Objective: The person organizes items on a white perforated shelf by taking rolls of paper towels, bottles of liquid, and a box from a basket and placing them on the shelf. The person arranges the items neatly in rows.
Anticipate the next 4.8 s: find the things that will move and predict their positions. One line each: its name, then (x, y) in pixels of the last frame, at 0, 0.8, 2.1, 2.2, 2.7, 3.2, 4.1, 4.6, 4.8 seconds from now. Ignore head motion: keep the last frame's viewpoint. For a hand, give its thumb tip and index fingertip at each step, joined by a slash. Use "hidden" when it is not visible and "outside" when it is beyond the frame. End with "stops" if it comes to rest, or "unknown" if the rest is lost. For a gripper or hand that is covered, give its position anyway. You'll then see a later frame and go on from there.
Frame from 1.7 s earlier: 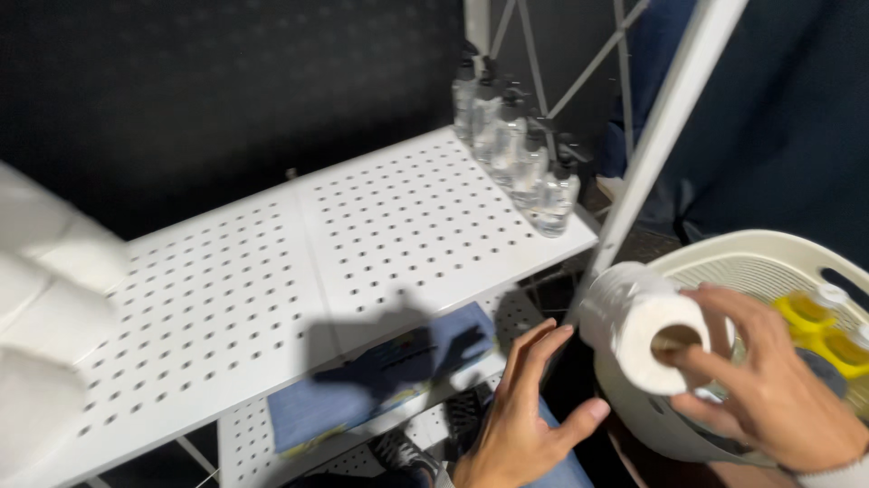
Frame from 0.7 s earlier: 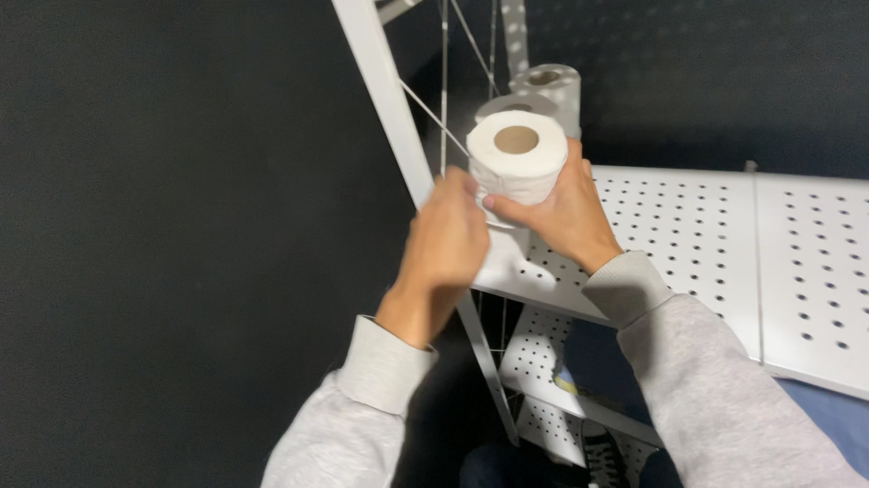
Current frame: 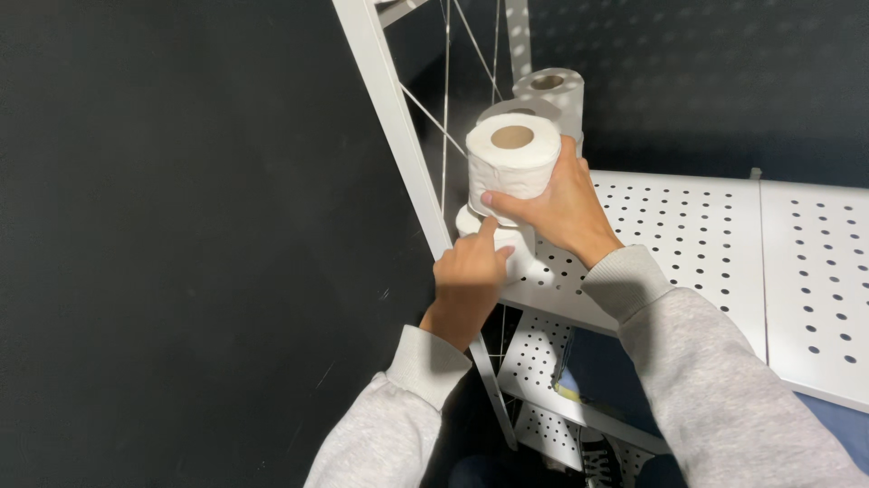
white toilet paper roll: (513, 165) (489, 194) stops
small round clear glass bottle: hidden hidden hidden hidden hidden hidden outside (815, 301) (694, 225)
left hand: (507, 251)/(494, 229) (512, 308)/(492, 281) outside outside outside outside outside (756, 389)/(754, 323) (632, 280)/(640, 242)
right hand: (484, 201)/(545, 143) (474, 257)/(533, 187) outside outside outside outside outside (784, 339)/(837, 235) (667, 252)/(715, 203)

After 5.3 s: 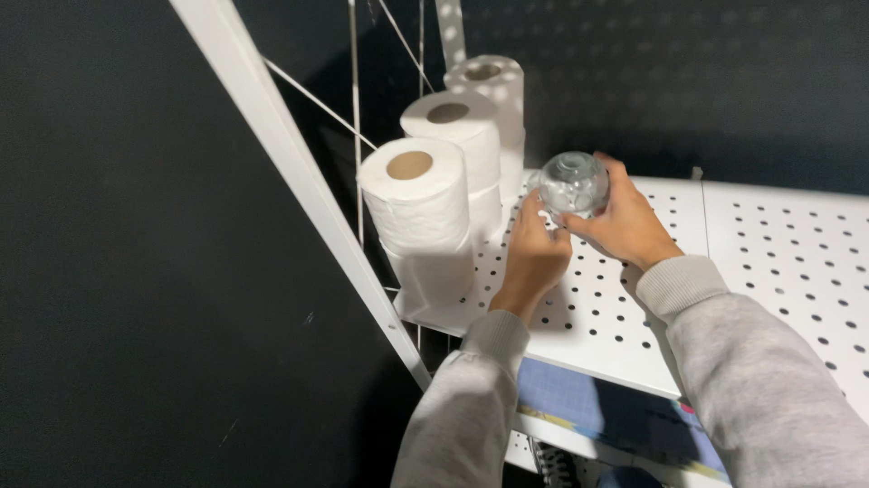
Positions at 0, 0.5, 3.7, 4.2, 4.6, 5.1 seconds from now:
small round clear glass bottle: (570, 187) (583, 216) outside outside outside hidden
right hand: (554, 220)/(595, 159) (552, 255)/(601, 192) outside outside outside outside

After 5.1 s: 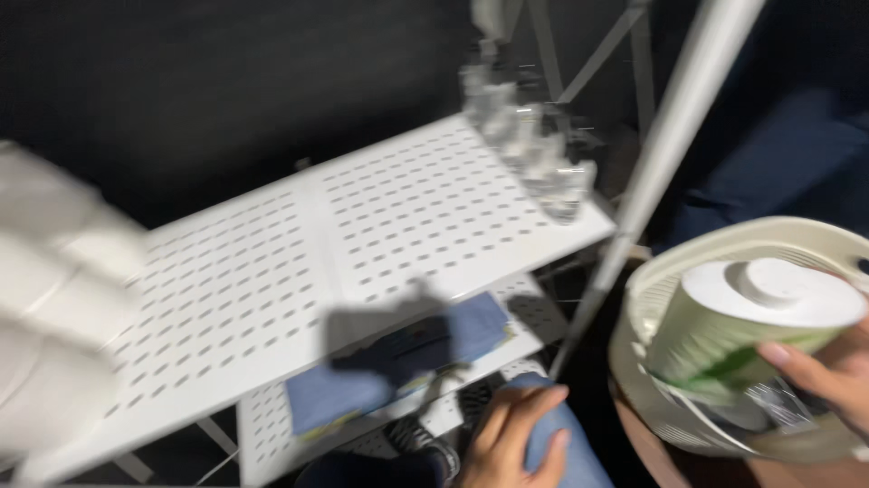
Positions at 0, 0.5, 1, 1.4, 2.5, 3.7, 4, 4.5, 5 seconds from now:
green talcum powder container: (744, 328) (358, 233) (214, 174) (181, 154) (172, 160) (237, 137) (249, 130) (259, 146) (259, 146)
left hand: (553, 426)/(559, 390) (359, 295)/(292, 247) (240, 228)/(198, 214) (221, 225)/(181, 209) (217, 235)/(178, 218) (234, 242)/(223, 217) (239, 245)/(241, 230) (245, 249)/(249, 235) (366, 315)/(367, 298)
right hand: (769, 345)/(779, 274) (371, 260)/(366, 190) (231, 232)/(242, 191) (211, 200)/(227, 171) (224, 208)/(240, 188) (288, 191)/(297, 165) (297, 188)/(308, 164) (329, 203)/(331, 156) (590, 352)/(546, 314)

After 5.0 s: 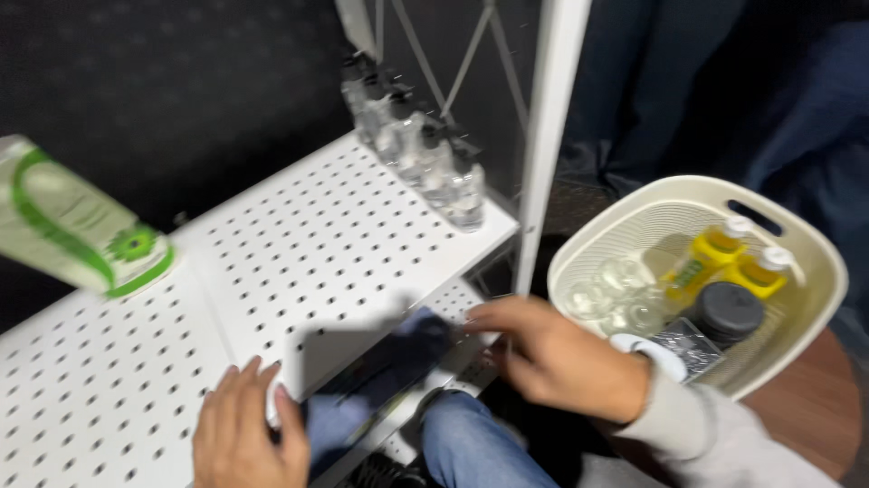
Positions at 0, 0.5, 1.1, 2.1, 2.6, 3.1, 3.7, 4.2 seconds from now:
yellow drink bottle with white cap: (755, 277) (753, 281) (855, 218) outside outside outside outside outside
left hand: (276, 388)/(274, 368) (408, 367)/(407, 356) (418, 365)/(414, 351) (109, 404)/(52, 414) (18, 343)/outside (50, 378)/outside (49, 380)/outside (59, 371)/outside
right hand: (515, 351)/(466, 326) (735, 269)/(765, 265) outside outside (57, 363)/(30, 315) (14, 368)/(27, 307) (45, 370)/(44, 309) (45, 368)/(46, 311)

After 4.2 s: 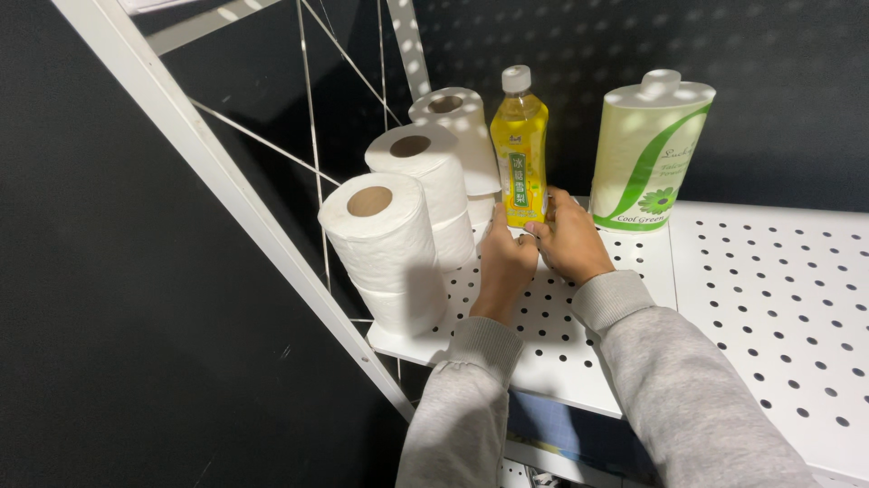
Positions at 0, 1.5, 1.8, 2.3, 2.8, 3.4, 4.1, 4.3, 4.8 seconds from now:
yellow drink bottle with white cap: (519, 149) (516, 154) (514, 150) (513, 151) (509, 165) stops
left hand: (527, 232)/(497, 199) (548, 238)/(503, 216) (542, 213)/(500, 208) (540, 216)/(495, 210) (531, 238)/(492, 228) (745, 455)/(745, 412) outside outside outside
right hand: (521, 224)/(543, 190) (628, 242)/(687, 187) (624, 238)/(660, 190) (628, 237)/(656, 203) (642, 239)/(676, 197) outside outside outside unknown

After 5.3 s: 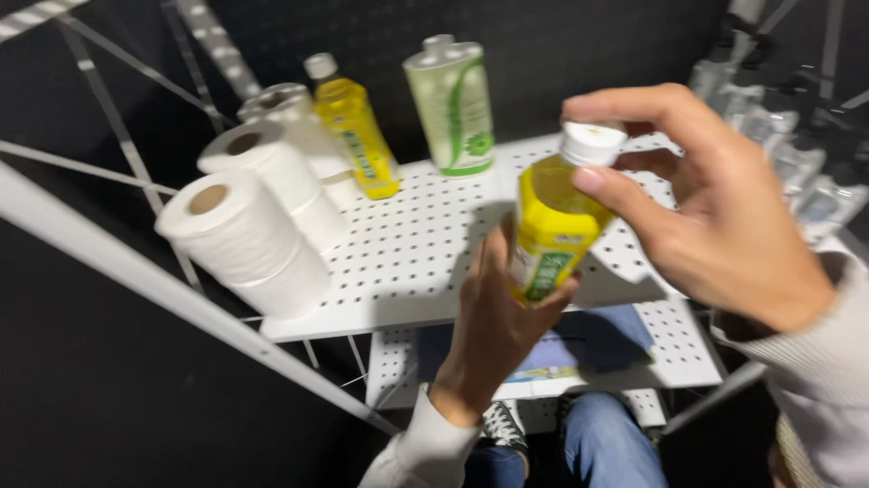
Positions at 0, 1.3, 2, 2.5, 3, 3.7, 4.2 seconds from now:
yellow drink bottle with white cap: (561, 217) (400, 121) (386, 120) (390, 116) (394, 114) stops
left hand: (573, 281)/(515, 215) (390, 203)/(348, 186) (394, 191)/(359, 184) (400, 190)/(365, 185) (408, 188)/(371, 184) (406, 186)/(367, 183) (405, 194)/(369, 183)
right hand: (579, 177)/(572, 113) (406, 176)/(427, 146) (402, 185)/(427, 151) (410, 178)/(433, 149) (414, 178)/(433, 146) (421, 177)/(436, 146) (421, 177)/(437, 147)

